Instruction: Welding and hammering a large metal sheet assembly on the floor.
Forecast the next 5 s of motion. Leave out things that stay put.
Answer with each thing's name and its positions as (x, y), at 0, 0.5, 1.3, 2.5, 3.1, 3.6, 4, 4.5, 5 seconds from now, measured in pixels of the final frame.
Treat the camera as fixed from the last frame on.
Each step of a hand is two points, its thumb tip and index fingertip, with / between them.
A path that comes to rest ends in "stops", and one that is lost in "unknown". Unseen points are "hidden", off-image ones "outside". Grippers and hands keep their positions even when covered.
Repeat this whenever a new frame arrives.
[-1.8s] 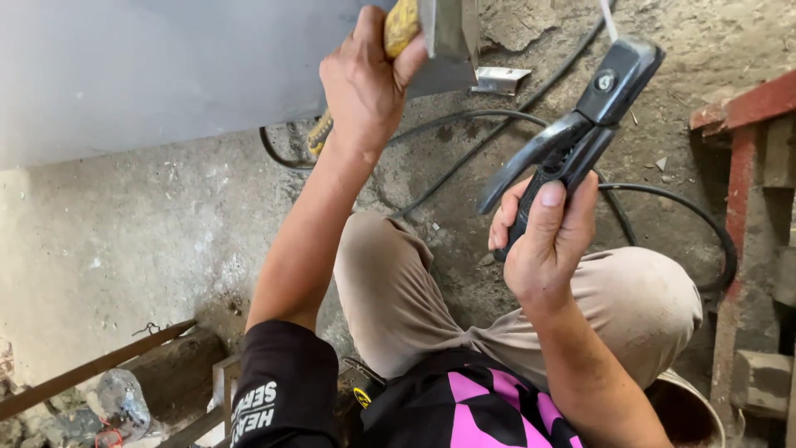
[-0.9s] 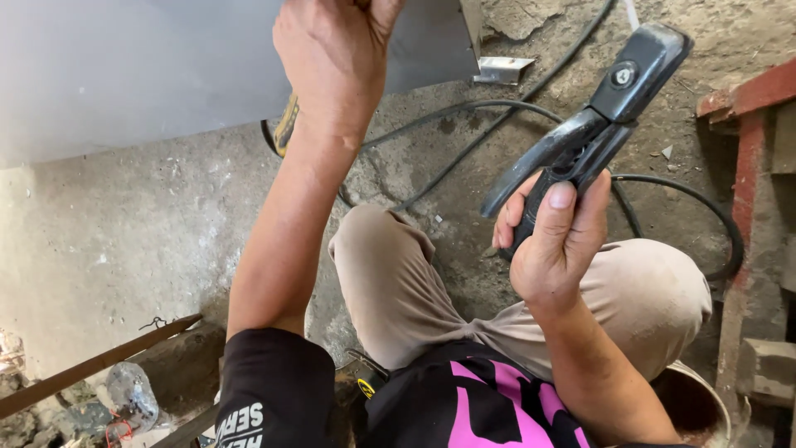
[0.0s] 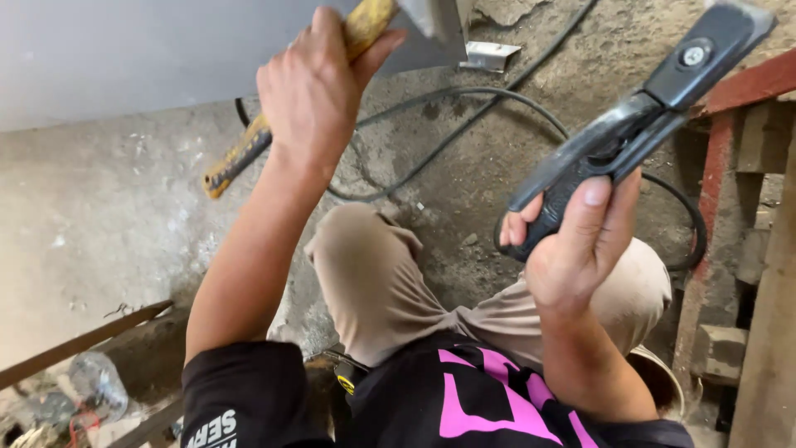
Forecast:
yellow-handled hammer: (348, 44) outside hidden (416, 116) (431, 181) (434, 172) (385, 45) (368, 55) (355, 64)
black welding electrode holder with rod: (628, 134) (666, 229) (657, 9) (550, 88) (523, 83) (526, 84) (560, 78) (570, 101) (544, 121)
left hand: (400, 41)/(335, 52) (427, 1)/outside outside (450, 115)/(431, 93) (462, 175)/(457, 136) (458, 154)/(465, 133) (418, 50)/(389, 42) unknown
right hand: (602, 190)/(577, 164) (712, 198)/(665, 210) (640, 50)/(647, 7) (522, 124)/(546, 108) (499, 123)/(532, 105) (506, 125)/(539, 104) (526, 117)/(553, 108) (537, 129)/(559, 110) (517, 145)/(539, 136)

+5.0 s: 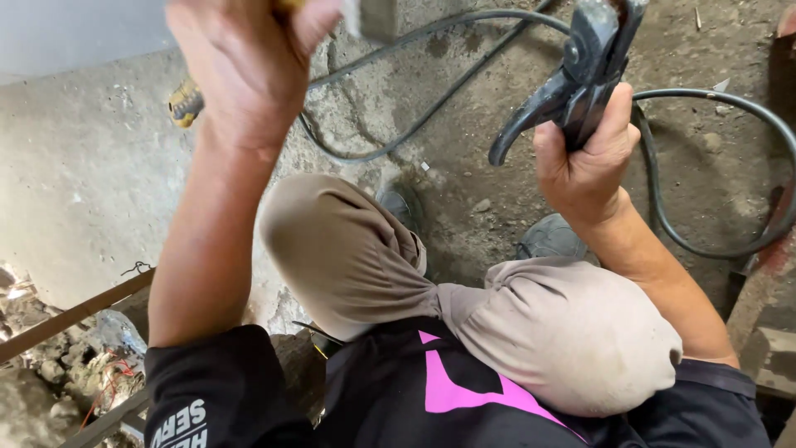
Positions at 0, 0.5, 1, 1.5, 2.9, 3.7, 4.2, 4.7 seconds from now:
yellow-handled hammer: (292, 10) (323, 5) (332, 0) outside outside outside outside outside
black welding electrode holder with rod: (585, 81) (552, 84) (548, 81) (545, 78) (575, 88) (539, 66) (549, 74) (591, 72)
left hand: outside/(278, 16) outside outside outside outside outside outside outside
right hand: (541, 117)/(575, 104) (526, 121)/(562, 111) (520, 119)/(556, 105) (518, 116)/(552, 105) (538, 120)/(568, 104) (511, 107)/(543, 95) (516, 111)/(537, 88) (553, 112)/(578, 103)

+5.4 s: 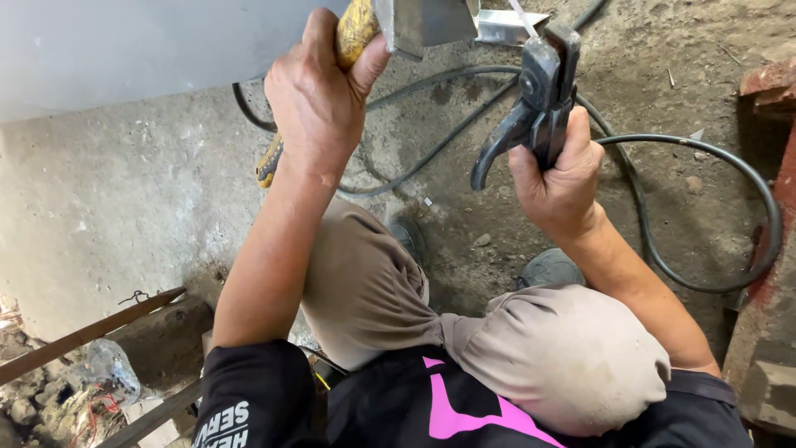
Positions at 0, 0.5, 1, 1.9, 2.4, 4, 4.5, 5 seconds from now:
yellow-handled hammer: (354, 37) (356, 37) (383, 48) (341, 48) (340, 50) (389, 62) (378, 64) (368, 67)
black welding electrode holder with rod: (544, 106) (539, 105) (585, 113) (547, 118) (547, 114) (586, 121) (566, 136) (604, 129)
left hand: (395, 38)/(338, 50) (388, 43)/(338, 43) (420, 57)/(354, 44) (383, 40)/(337, 31) (381, 44)/(340, 33) (430, 57)/(370, 47) unknown
right hand: (514, 140)/(540, 129) (513, 138)/(537, 125) (544, 143)/(560, 120) (522, 142)/(539, 125) (521, 139)/(540, 117) (546, 134)/(560, 132) (537, 156)/(547, 145) (573, 154)/(581, 153)

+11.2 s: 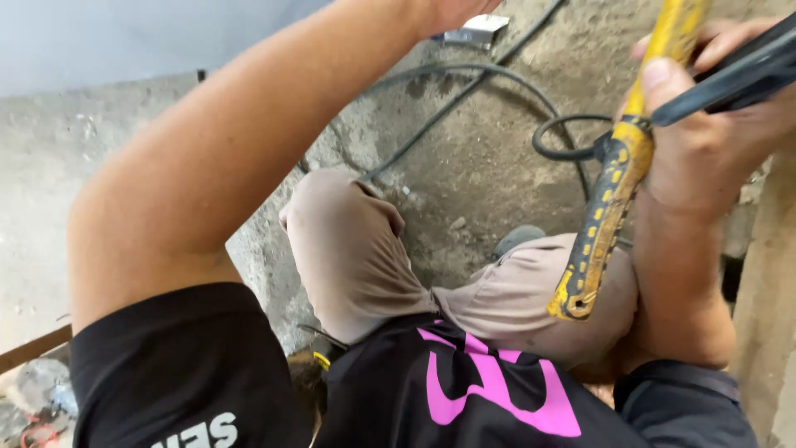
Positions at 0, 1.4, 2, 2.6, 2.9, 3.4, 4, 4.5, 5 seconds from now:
yellow-handled hammer: (634, 131) (600, 153) (546, 141) (454, 131) (514, 145) (490, 172) (496, 153) (493, 153) (490, 149)
black welding electrode holder with rod: (740, 75) (706, 90) (663, 99) (560, 117) (566, 103) (535, 127) (536, 103) (533, 100) (531, 95)
right hand: (658, 76)/(707, 66) (620, 90)/(657, 92) (573, 100)/(600, 105) (524, 132)/(535, 143) (535, 136)/(548, 131) (515, 155)/(526, 133) (498, 137)/(522, 119) (494, 134)/(519, 114) (500, 130)/(517, 109)

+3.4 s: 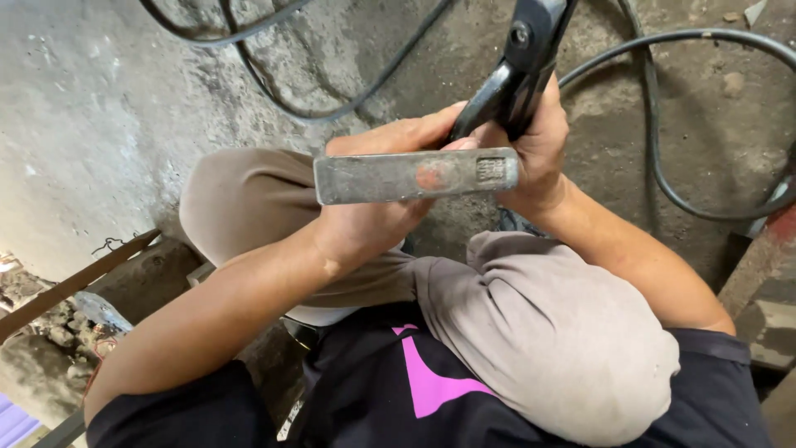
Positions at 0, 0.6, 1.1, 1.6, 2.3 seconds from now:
yellow-handled hammer: (417, 178) (418, 158) (411, 159) (410, 151) (434, 142)
black welding electrode holder with rod: (519, 72) (510, 43) (504, 40) (502, 32) (514, 42)
left hand: (466, 158)/(472, 106) (459, 149)/(458, 88) (459, 142)/(454, 87) (453, 148)/(452, 92) (463, 151)/(459, 88)
right hand: (486, 116)/(505, 83) (450, 102)/(490, 69) (442, 99)/(484, 63) (452, 93)/(480, 55) (463, 99)/(501, 50)

